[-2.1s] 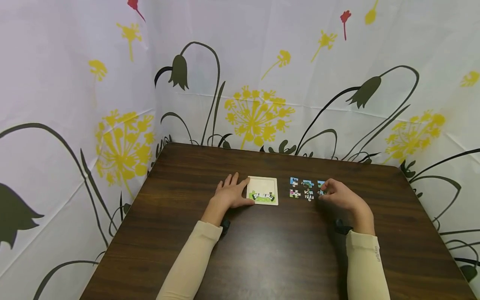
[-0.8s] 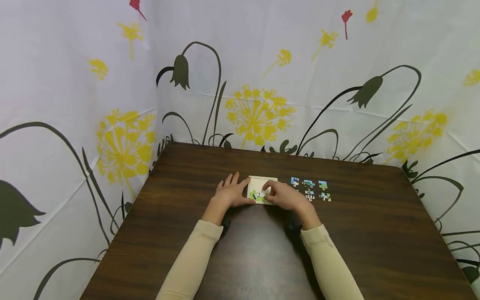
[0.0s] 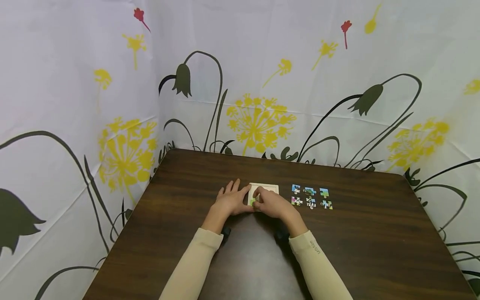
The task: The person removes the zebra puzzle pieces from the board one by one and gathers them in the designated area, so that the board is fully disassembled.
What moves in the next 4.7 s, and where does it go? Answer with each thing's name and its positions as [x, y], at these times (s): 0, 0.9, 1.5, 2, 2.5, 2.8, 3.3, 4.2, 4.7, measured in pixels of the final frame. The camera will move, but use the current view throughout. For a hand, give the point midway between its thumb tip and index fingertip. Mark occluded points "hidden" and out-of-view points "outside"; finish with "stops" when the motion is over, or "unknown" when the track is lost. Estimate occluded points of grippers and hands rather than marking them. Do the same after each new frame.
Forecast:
green corner puzzle piece: [253, 203] [255, 203] [257, 203] [270, 204] [299, 212] stops
right hand: [244, 200] [246, 198] [249, 197] [261, 197] [291, 204] [288, 203] [276, 200] [258, 203] [258, 201]

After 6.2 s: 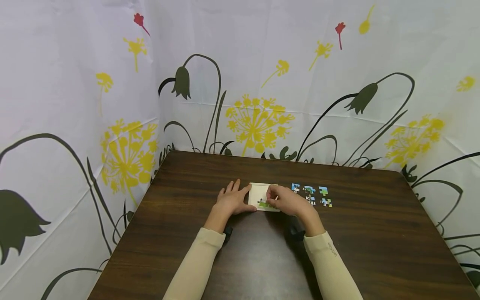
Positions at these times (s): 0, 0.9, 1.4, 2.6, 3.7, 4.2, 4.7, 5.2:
green and white edge puzzle piece: [264, 203] [287, 199] [310, 207] [311, 212] stops
right hand: [258, 200] [283, 197] [304, 203] [302, 203] [262, 202] [263, 200] [264, 198] [274, 196]

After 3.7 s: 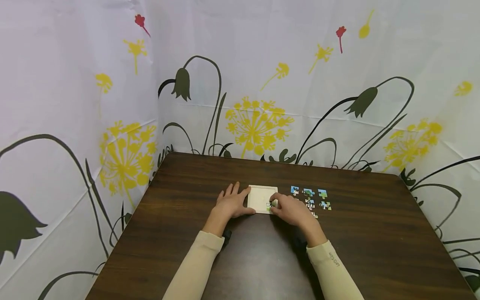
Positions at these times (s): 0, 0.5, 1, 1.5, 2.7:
green corner puzzle piece with black and white markings: [271, 206] [272, 206] [271, 207] [281, 203] [325, 214]
right hand: [261, 204] [262, 203] [263, 201] [273, 198] [316, 209]

